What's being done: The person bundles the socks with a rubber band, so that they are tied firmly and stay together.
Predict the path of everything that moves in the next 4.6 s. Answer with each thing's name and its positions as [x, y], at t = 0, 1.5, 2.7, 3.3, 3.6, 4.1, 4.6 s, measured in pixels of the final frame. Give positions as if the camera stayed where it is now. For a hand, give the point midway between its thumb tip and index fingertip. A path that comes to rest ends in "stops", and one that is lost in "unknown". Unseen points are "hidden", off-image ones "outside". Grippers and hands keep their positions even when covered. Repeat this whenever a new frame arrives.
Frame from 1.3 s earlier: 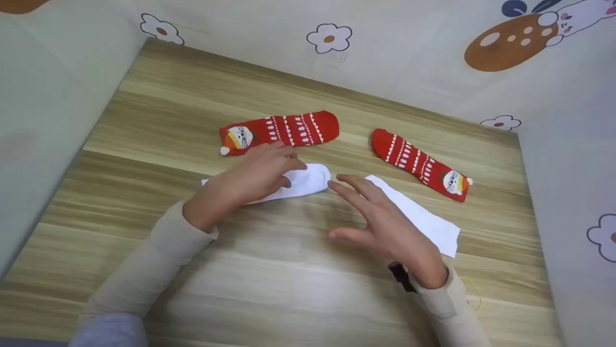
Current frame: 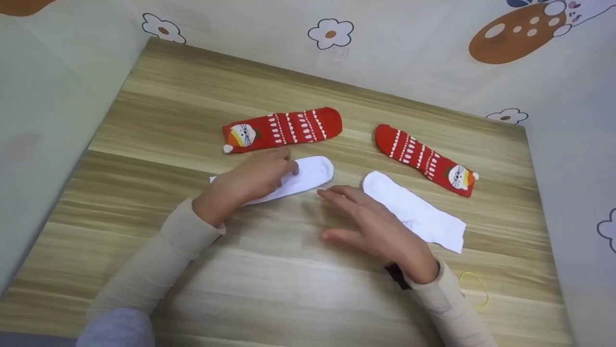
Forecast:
white sock: [281, 185] [287, 208] [300, 212] [303, 217] [306, 220] [311, 222] [312, 226]
left hand: [290, 182] [295, 189] [295, 194] [290, 189] [287, 195] [284, 200] [283, 204]
right hand: [315, 217] [304, 238] [314, 242] [325, 240] [334, 236] [346, 235] [351, 241]

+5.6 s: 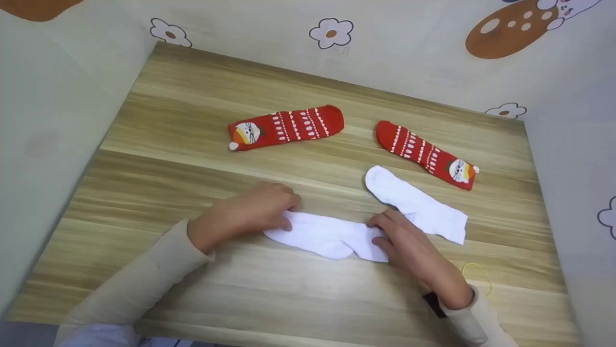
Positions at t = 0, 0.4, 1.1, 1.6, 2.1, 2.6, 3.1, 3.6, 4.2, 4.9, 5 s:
white sock: [416, 204] [416, 204] [416, 204] [416, 204] [416, 204] [416, 204] [416, 204] [411, 206] [403, 198] [388, 186] [388, 183]
left hand: [290, 225] [309, 210] [329, 198] [342, 188] [355, 181] [361, 180] [368, 180] [369, 179] [346, 179] [327, 166] [324, 163]
right hand: [367, 237] [369, 234] [418, 225] [442, 224] [455, 223] [457, 222] [454, 225] [452, 224] [451, 214] [440, 201] [439, 197]

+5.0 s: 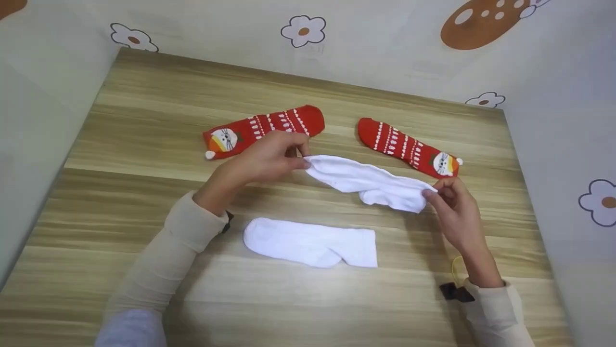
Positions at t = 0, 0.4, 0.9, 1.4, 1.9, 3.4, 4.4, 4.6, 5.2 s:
white sock: [310, 243] [310, 243] [310, 243] [310, 243] [310, 243] [310, 243] [296, 231] [298, 225] [297, 226]
white sock: [372, 183] [368, 173] [367, 172] [354, 179] [344, 190] [318, 235] [318, 214] [319, 208] [303, 201]
left hand: [305, 167] [300, 163] [297, 163] [283, 170] [273, 179] [247, 231] [262, 208] [264, 202] [267, 178]
right hand: [425, 193] [427, 180] [429, 180] [418, 188] [401, 196] [363, 238] [366, 215] [367, 207] [371, 170]

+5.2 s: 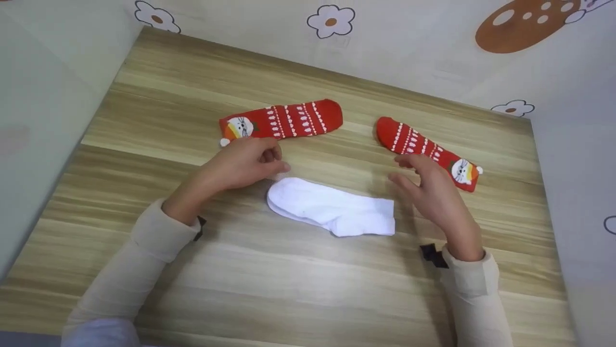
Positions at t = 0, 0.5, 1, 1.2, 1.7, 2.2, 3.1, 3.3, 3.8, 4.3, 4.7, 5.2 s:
red patterned sock with cat face: [282, 121] [282, 121] [282, 121] [282, 121] [283, 122] [284, 122] [294, 117] [299, 118] [306, 118] [307, 118] [308, 121] [308, 131]
left hand: [281, 171] [275, 152] [265, 139] [257, 134] [237, 134] [234, 148] [267, 162] [277, 169] [288, 177] [295, 178] [293, 164] [278, 151]
right hand: [388, 172] [373, 141] [364, 131] [360, 129] [355, 126] [352, 127] [336, 146] [332, 152] [323, 159] [320, 161] [323, 160] [329, 166]

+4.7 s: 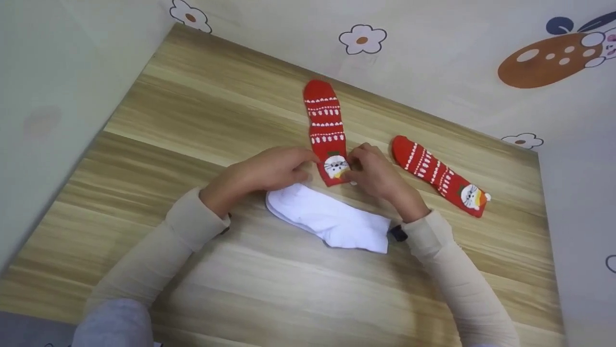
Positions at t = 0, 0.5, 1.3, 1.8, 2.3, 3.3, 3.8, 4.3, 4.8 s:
red patterned sock with cat face: [327, 132] [326, 142] [324, 158] [330, 162] [330, 166] [331, 170] [342, 162] [347, 162] [350, 167]
left hand: [311, 173] [297, 159] [285, 148] [285, 148] [284, 151] [283, 156] [292, 142] stops
right hand: [339, 172] [345, 178] [355, 184] [367, 181] [368, 178] [376, 173] [392, 170] [400, 171] [404, 176]

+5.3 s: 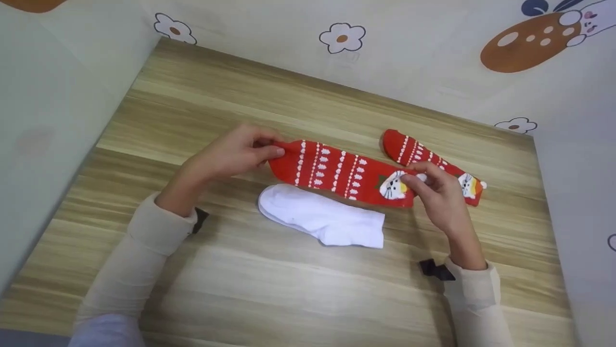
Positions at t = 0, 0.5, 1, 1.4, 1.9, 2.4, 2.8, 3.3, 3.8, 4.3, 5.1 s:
white sock: [321, 217] [321, 217] [321, 217] [321, 217] [321, 217] [321, 217] [321, 217] [336, 238] stops
red patterned sock with cat face: [342, 174] [342, 180] [337, 192] [334, 208] [324, 212] [322, 212] [322, 213] [328, 213] stops
left hand: [283, 154] [283, 161] [277, 176] [272, 192] [263, 197] [265, 196] [267, 195] [275, 197] [284, 195] [295, 171] [301, 159]
right hand: [399, 176] [401, 183] [396, 194] [391, 207] [378, 216] [370, 218] [366, 218] [373, 217] [388, 209] [417, 186] [448, 173]

